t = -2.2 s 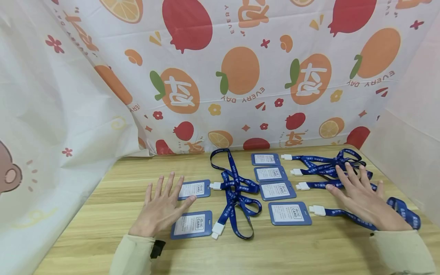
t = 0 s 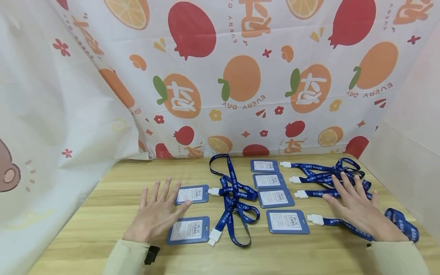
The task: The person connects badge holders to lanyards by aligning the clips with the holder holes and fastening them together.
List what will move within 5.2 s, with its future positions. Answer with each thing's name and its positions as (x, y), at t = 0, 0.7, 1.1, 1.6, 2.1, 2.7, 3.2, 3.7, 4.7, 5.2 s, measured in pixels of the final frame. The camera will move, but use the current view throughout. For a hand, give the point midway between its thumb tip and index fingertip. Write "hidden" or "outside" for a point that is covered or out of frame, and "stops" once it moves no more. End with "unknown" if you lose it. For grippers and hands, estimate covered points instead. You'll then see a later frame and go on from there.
right hand: (319, 186) (317, 186) (312, 189) (312, 193) (310, 195) (309, 196) (308, 197) (307, 199) (309, 202) (307, 204)

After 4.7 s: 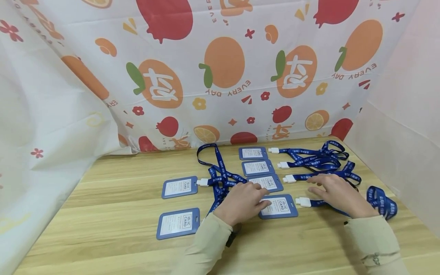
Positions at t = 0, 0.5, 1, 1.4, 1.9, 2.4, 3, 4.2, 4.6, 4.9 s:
left hand: (258, 200) (260, 203) (260, 205) (258, 207) (257, 208) (257, 211) stops
right hand: (296, 187) (295, 188) (296, 189) (295, 189) (294, 190) (292, 197) (290, 203) stops

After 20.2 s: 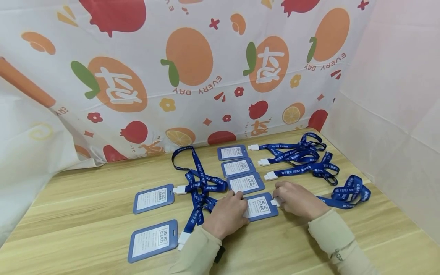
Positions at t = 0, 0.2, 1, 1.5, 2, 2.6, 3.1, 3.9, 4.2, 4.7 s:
left hand: (236, 217) (236, 216) (233, 208) (233, 206) (234, 197) (233, 189) (229, 187) stops
right hand: (266, 203) (266, 203) (265, 198) (264, 197) (263, 189) (261, 184) (261, 181) (262, 177) stops

